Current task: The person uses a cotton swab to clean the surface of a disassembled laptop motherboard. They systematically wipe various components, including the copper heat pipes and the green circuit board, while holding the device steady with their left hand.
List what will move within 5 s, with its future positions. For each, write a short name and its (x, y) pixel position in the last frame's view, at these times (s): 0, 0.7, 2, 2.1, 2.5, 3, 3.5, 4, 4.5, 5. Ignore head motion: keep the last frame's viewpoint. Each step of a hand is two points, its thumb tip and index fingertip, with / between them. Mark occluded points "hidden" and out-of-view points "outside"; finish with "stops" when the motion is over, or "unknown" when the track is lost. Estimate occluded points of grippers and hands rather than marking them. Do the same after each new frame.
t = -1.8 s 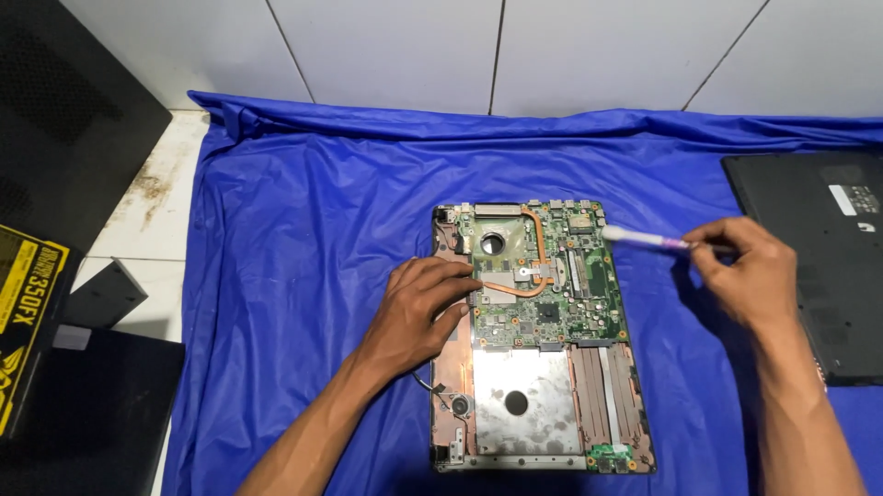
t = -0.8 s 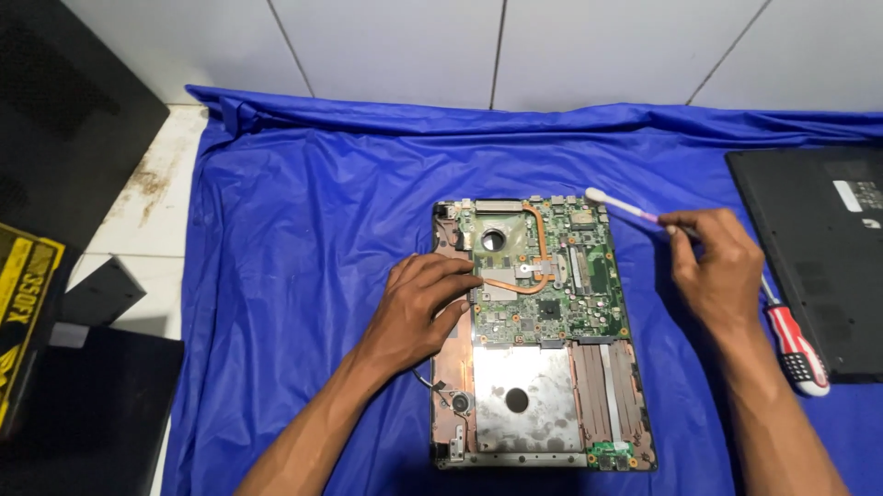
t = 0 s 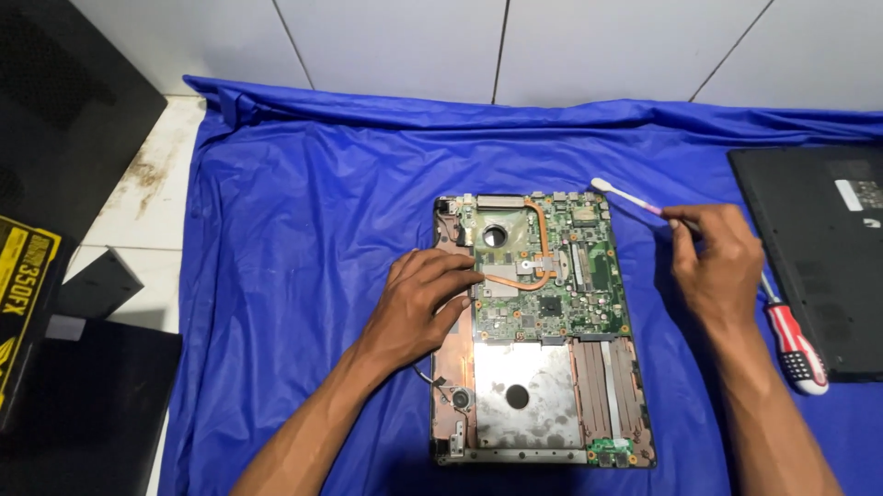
white and purple toothbrush: (655, 209) (632, 216) (582, 230) (581, 235) (562, 237) (577, 299) (550, 384) (579, 277) (557, 272) (567, 299)
right hand: (678, 222)/(668, 214) (656, 231)/(649, 218) (587, 258)/(594, 253) (586, 263)/(601, 263) (564, 261)/(577, 264) (613, 347)/(584, 314) (559, 420)/(571, 405) (610, 306)/(600, 285) (571, 306)/(565, 283) (595, 323)/(581, 301)

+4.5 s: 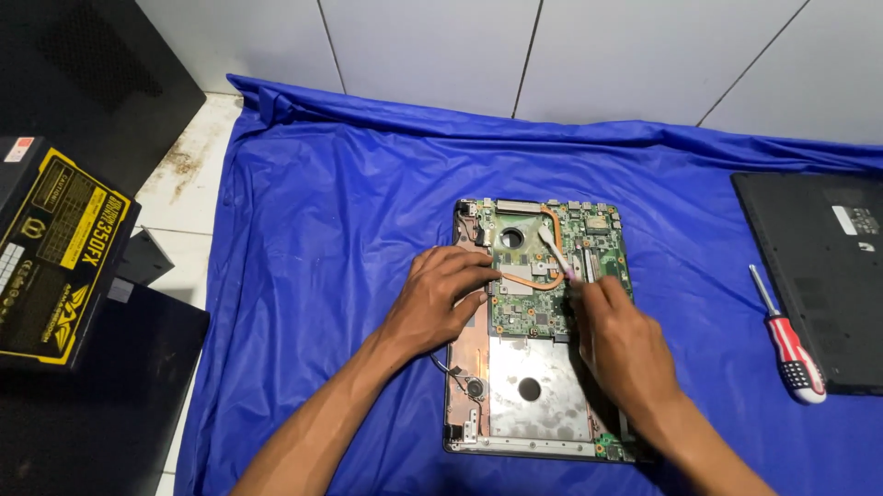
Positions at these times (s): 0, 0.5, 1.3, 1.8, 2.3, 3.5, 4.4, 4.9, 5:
white and purple toothbrush: (571, 276) (581, 300) (608, 343) (559, 318) (542, 296) (531, 299) (548, 291) (612, 323) (591, 339)
left hand: (484, 294)/(499, 275) (483, 294)/(496, 275) (484, 295)/(497, 275) (483, 296)/(495, 268) (483, 302)/(472, 282) (486, 307)/(479, 275) stops
right hand: (584, 308)/(578, 286) (606, 323)/(594, 302) (638, 360)/(626, 355) (593, 337)/(572, 323) (570, 324)/(556, 301) (556, 329)/(556, 315) (574, 322)/(565, 295) (641, 350)/(627, 331) (620, 362)/(611, 349)

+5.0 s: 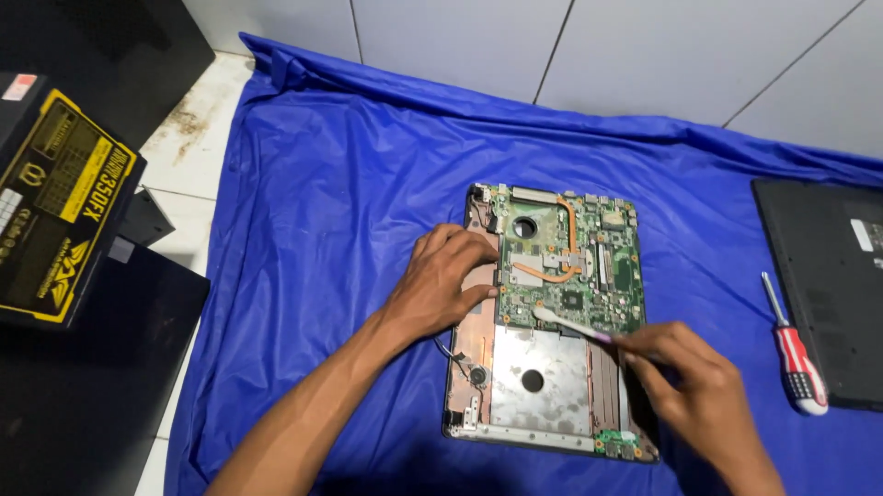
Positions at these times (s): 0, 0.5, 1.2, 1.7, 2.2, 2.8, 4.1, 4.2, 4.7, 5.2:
white and purple toothbrush: (602, 336) (663, 337) (663, 336) (668, 347) (668, 335) (686, 341) (661, 271) (653, 271) (599, 312) (601, 294)
right hand: (629, 361)/(621, 347) (690, 355)/(680, 338) (683, 352)/(681, 340) (691, 362)/(688, 356) (686, 347)/(683, 340) (704, 352)/(694, 343) (679, 287)/(674, 272) (675, 293)/(666, 274) (603, 372)/(596, 339) (607, 343)/(604, 314)

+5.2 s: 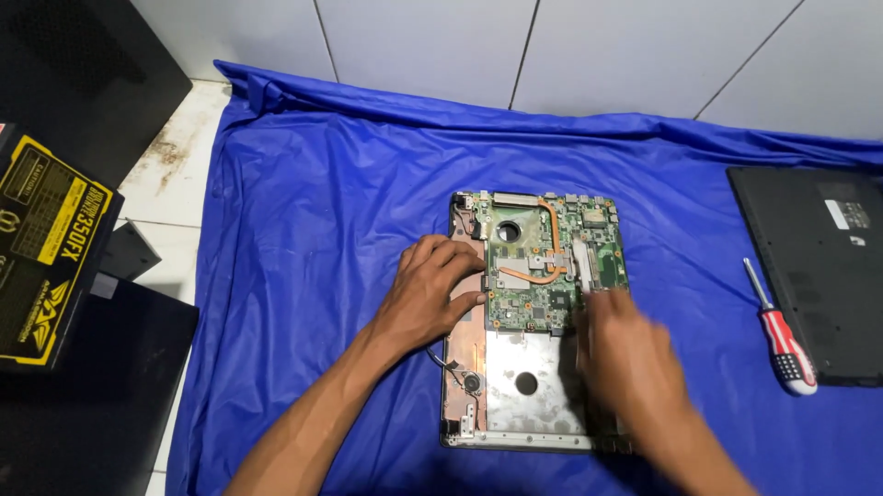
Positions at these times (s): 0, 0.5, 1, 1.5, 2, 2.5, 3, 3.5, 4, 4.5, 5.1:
white and purple toothbrush: (586, 292) (634, 231) (637, 225) (657, 251) (664, 261) (659, 368) (683, 356) (664, 352) (659, 339) (671, 336) (683, 341)
right hand: (596, 339)/(592, 311) (647, 239)/(638, 226) (659, 232)/(647, 223) (675, 254)/(663, 249) (677, 267)/(674, 265) (672, 391)/(669, 372) (699, 379)/(700, 350) (677, 380)/(673, 353) (685, 359)/(676, 339) (691, 353)/(679, 337) (704, 354)/(693, 336)

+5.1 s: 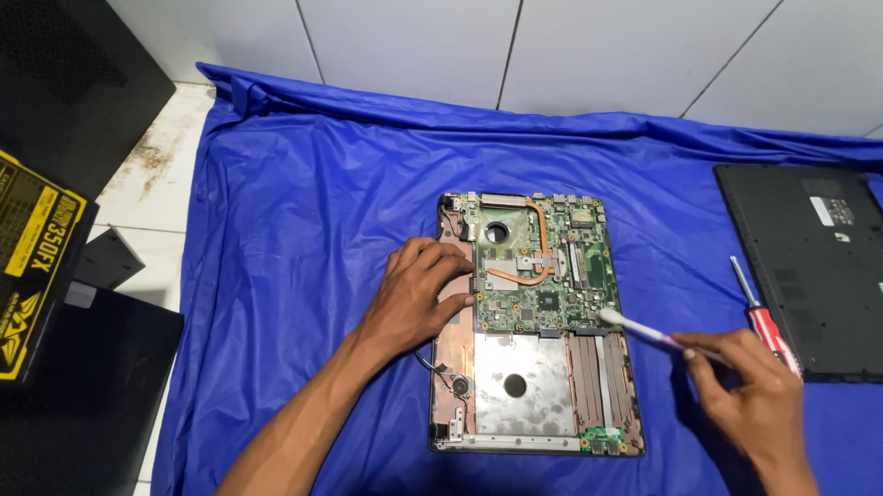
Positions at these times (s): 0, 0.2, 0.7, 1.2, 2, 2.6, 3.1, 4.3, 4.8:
white and purple toothbrush: (669, 340) (650, 342) (618, 335) (585, 329) (545, 321) (531, 302) (507, 310) (478, 326) (477, 329)
right hand: (690, 353)/(679, 335) (669, 358)/(660, 338) (640, 344)/(633, 337) (607, 342)/(593, 328) (566, 326)/(552, 318) (553, 326)/(543, 302) (553, 347)/(518, 304) (465, 343)/(483, 357) (471, 353)/(485, 359)

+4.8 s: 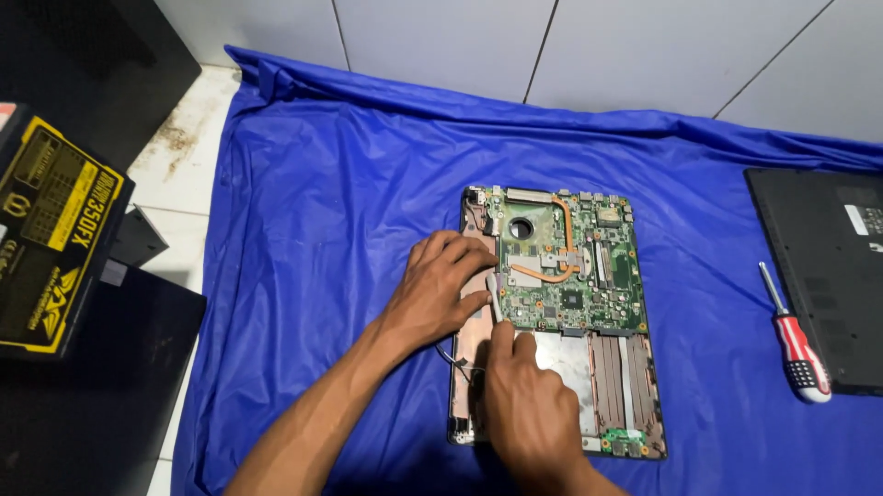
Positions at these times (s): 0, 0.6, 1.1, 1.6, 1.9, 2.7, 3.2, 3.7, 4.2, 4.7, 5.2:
white and purple toothbrush: (499, 325) (499, 316) (500, 318) (506, 315) (515, 311) (598, 336) (575, 316) (590, 308) (659, 323) (687, 336) (692, 326)
right hand: (492, 349)/(506, 356) (506, 348)/(508, 348) (505, 359)/(509, 351) (502, 358)/(512, 346) (516, 360)/(522, 341) (615, 355)/(602, 332) (595, 331)/(586, 316) (619, 328)/(601, 308) (685, 338)/(667, 323) (707, 344)/(696, 333) (697, 334)/(708, 331)

